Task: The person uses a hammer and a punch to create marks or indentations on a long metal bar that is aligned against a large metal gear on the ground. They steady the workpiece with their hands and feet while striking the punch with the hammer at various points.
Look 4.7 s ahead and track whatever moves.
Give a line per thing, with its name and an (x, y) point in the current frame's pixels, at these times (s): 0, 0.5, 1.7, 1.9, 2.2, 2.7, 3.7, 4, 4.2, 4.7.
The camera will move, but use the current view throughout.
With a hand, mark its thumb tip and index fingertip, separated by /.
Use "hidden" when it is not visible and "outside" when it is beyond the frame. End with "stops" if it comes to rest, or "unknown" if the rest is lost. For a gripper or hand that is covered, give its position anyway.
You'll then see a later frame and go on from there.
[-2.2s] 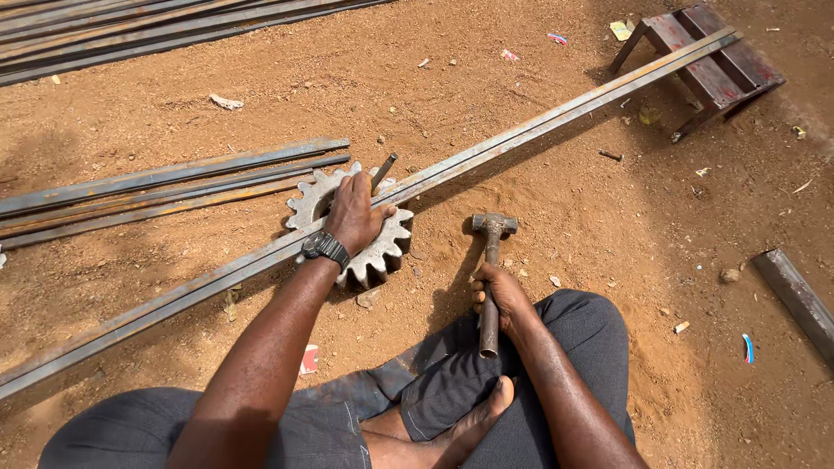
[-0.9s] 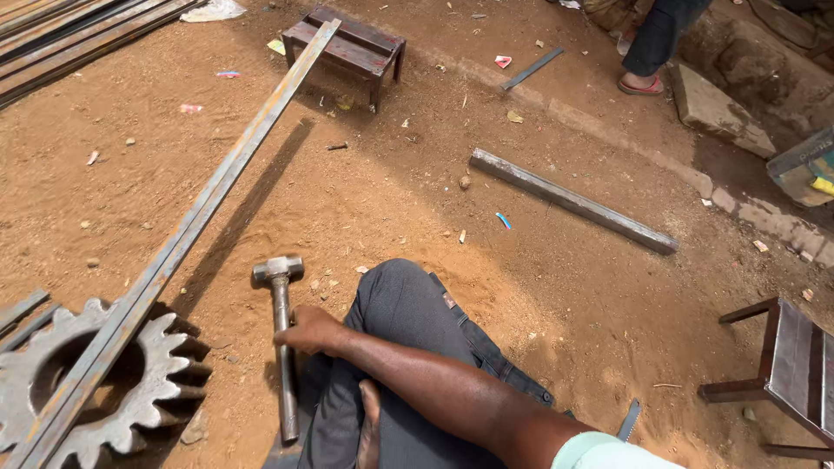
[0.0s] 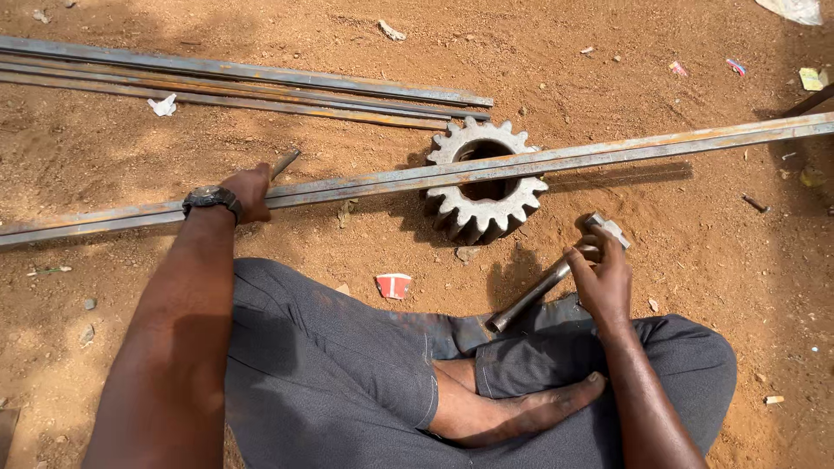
steel hammer with pipe handle: (566, 267) (551, 261) (551, 261) (551, 261) (551, 261) (551, 261) (568, 261) (579, 252) (589, 251) (585, 249)
short steel punch: (281, 165) (284, 160) (291, 165) (293, 165) (290, 164) (291, 161) (398, 104) (410, 123) (424, 124) (425, 124)
pair of long square metal bars: (378, 184) (364, 182) (359, 186) (364, 186) (358, 185) stops
left hand: (266, 218)/(260, 181) (270, 216)/(264, 177) (263, 211)/(269, 177) (265, 211)/(271, 175) (265, 217)/(268, 179) (292, 226)/(275, 178) (427, 124)/(418, 121) (432, 139)/(427, 136) (442, 139)/(437, 137) (445, 139)/(439, 136)
right hand: (566, 251)/(593, 229) (524, 175)/(527, 146) (514, 185)/(506, 154) (501, 181)/(491, 156) (503, 179)/(493, 153) (503, 183)/(493, 154) (553, 266)/(601, 257) (567, 250)/(576, 251) (577, 244)/(582, 239) (581, 242)/(580, 243)

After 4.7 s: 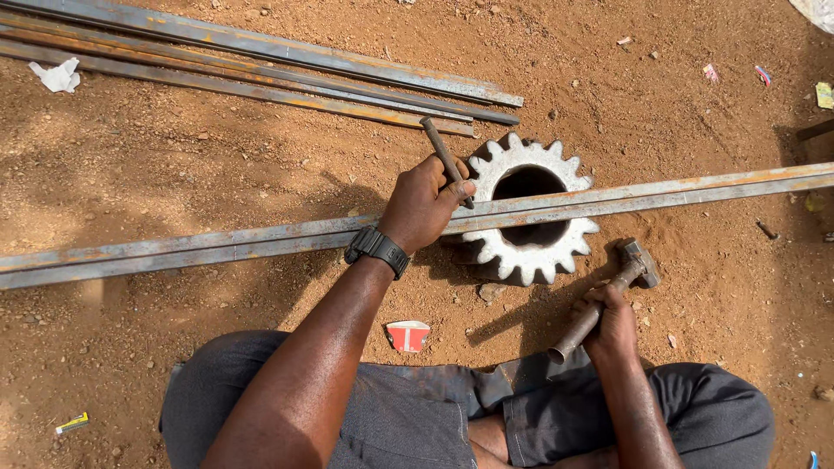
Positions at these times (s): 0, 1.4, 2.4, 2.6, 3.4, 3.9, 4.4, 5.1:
steel hammer with pipe handle: (605, 300) hidden (599, 359) (598, 358) hidden (626, 380) (581, 335) (567, 338)
short steel punch: (447, 160) (482, 177) (459, 173) (461, 174) (494, 189) (466, 158) (434, 174) (272, 156)
pair of long square metal bars: (365, 229) (365, 229) (365, 229) (365, 229) (365, 229) (365, 229) (391, 221) (368, 206)
left hand: (473, 185)/(463, 176) (461, 193)/(467, 173) (475, 205)/(470, 195) (478, 208)/(473, 199) (485, 217)/(476, 202) (474, 183)/(471, 174) (416, 253)/(405, 195) (263, 243)/(254, 194)
right hand: (601, 291)/(598, 290) outside (573, 355)/(588, 363) (573, 353)/(587, 366) outside (602, 352)/(603, 363) (596, 319)/(641, 296) (642, 215)/(632, 163)

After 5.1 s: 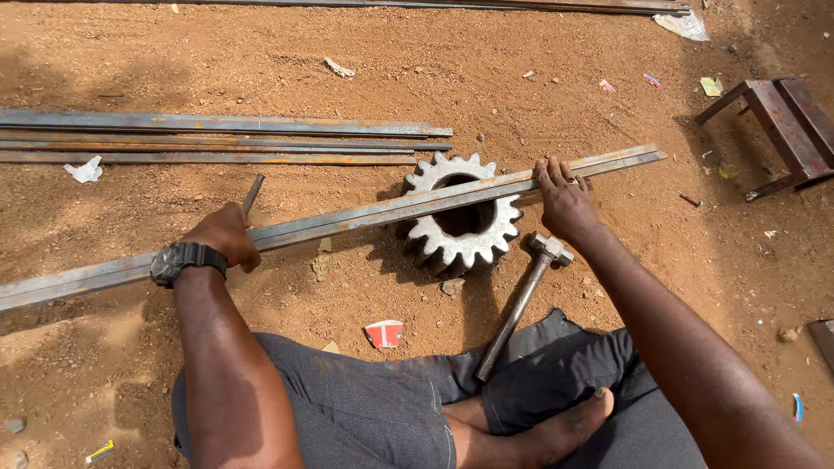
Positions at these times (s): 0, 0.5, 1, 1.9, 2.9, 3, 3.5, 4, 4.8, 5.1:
steel hammer with pipe handle: (524, 294) (524, 294) (524, 294) (524, 294) (548, 287) (549, 292) (540, 293) (559, 282) (518, 268) (513, 304)
short steel punch: (250, 198) (189, 213) (372, 185) (363, 177) (376, 166) (379, 167) (379, 165) (408, 168) (396, 168) (390, 169)
pair of long square metal bars: (332, 224) (279, 247) (277, 246) (277, 236) (290, 233) stops
left hand: (250, 267)/(239, 231) (217, 278)/(188, 238) (371, 246)/(357, 210) (347, 232)/(343, 197) (398, 181)/(392, 175) (401, 181)/(394, 174) (399, 182)/(394, 173) (407, 189)/(404, 178) stops
right hand: (560, 199)/(542, 160) (475, 220)/(485, 182) (489, 207)/(492, 173) (480, 199)/(482, 167) (546, 279)/(538, 279) (546, 283)/(537, 282) (535, 291)/(532, 287) (544, 294)/(545, 281) (511, 286)/(529, 240) (506, 328)/(525, 279)

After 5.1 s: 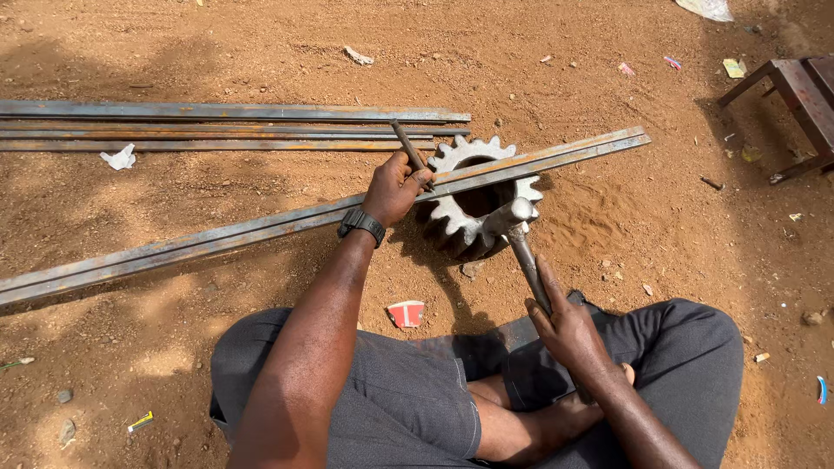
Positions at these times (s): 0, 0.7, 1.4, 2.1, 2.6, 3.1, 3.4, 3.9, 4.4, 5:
steel hammer with pipe handle: (536, 280) (528, 281) (779, 205) (558, 265) (561, 260) (555, 265) stops
short steel punch: (412, 154) (415, 153) (441, 164) (408, 133) (412, 171) (412, 168) (342, 177) (235, 211) (401, 166) (401, 172)
pair of long square metal bars: (319, 215) (319, 215) (319, 215) (319, 215) (318, 220) (325, 219) (329, 213) (251, 241) (261, 237) (258, 240)
left hand: (428, 172)/(425, 165) (433, 175)/(427, 168) (429, 187)/(437, 173) (412, 158)/(413, 152) (410, 226)/(389, 182) (391, 212)/(390, 187) (334, 232)/(325, 203) (236, 276)/(217, 237) (396, 224)/(381, 167) (392, 227)/(382, 196)
right hand: (528, 308)/(546, 259) (519, 310)/(541, 263) (697, 218)/(698, 209) (544, 295)/(558, 256) (560, 266)/(578, 247) (626, 155)/(622, 143) (584, 164)/(582, 157) (483, 195)/(482, 185) (487, 197)/(491, 185) (482, 198)/(484, 188)

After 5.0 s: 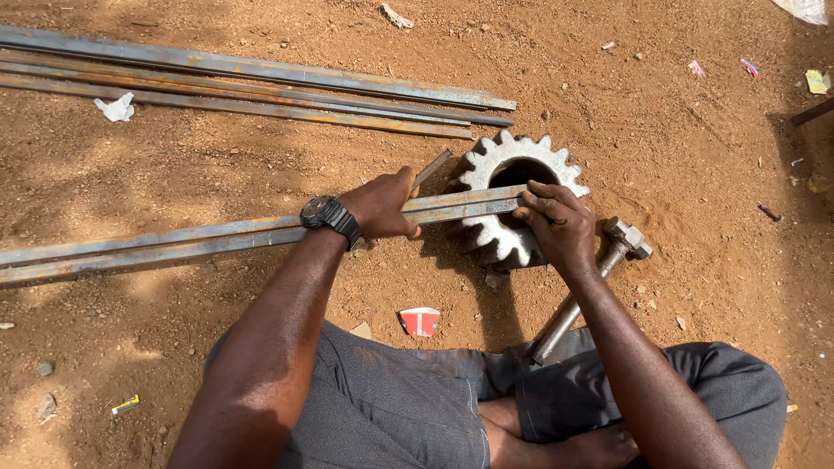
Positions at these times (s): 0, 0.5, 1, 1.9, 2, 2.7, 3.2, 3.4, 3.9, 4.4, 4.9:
steel hammer with pipe handle: (589, 288) (589, 288) (589, 288) (589, 288) (589, 288) (599, 280) (591, 314) (584, 305) (589, 309) (641, 270) (581, 227)
short steel punch: (430, 168) (432, 175) (433, 179) (434, 187) (435, 186) (406, 144) (439, 151) (441, 148) (443, 148) (466, 166) (460, 164)
pair of long square metal bars: (261, 233) (266, 234) (267, 234) (269, 234) (267, 233) (243, 230) stops
left hand: (413, 231)/(406, 192) (416, 234)/(406, 193) (426, 234)/(410, 201) (436, 233)/(414, 190) (439, 232)/(415, 184) (437, 160)/(426, 154) (465, 171)/(452, 163) (463, 172)/(452, 163) (462, 175)/(452, 165) (467, 188)/(460, 161) (466, 185)/(456, 165)
right hand: (518, 209)/(522, 198) (521, 208)/(524, 201) (523, 207)/(524, 199) (520, 208)/(524, 200) (518, 208)/(522, 199) (598, 263)/(590, 267) (575, 319)/(571, 300) (565, 314)/(565, 292) (578, 316)/(569, 293) (626, 301)/(666, 228) (562, 248)/(575, 168)

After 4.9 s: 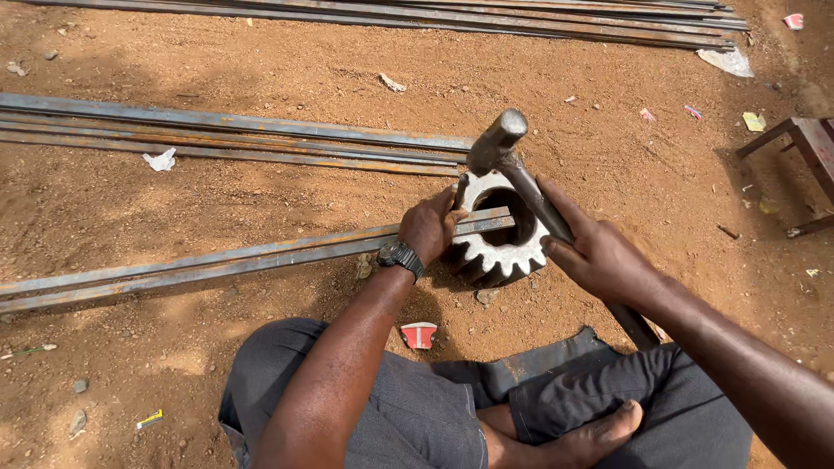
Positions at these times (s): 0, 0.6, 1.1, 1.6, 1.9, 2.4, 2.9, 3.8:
steel hammer with pipe handle: (554, 224) (571, 314) (567, 317) (574, 314) (795, 227) (587, 271) (589, 290) (553, 295)
short steel punch: (459, 194) (454, 189) (458, 190) (466, 192) (472, 203) (473, 192) (53, 192) (80, 282)
pair of long square metal bars: (267, 254) (267, 254) (267, 254) (267, 254) (267, 254) (267, 254) (267, 254) (159, 251)
left hand: (464, 212)/(456, 195) (471, 213)/(464, 203) (472, 216)/(464, 205) (472, 221)/(461, 197) (471, 226)/(468, 211) (477, 212)/(473, 198) (93, 162)/(95, 166) (102, 256)/(110, 251)
right hand: (544, 249)/(549, 185) (558, 331)/(582, 287) (554, 335)/(578, 289) (558, 330)/(582, 287) (678, 250)/(770, 157) (576, 292)/(594, 242) (573, 280)/(597, 253) (495, 230)/(490, 212)

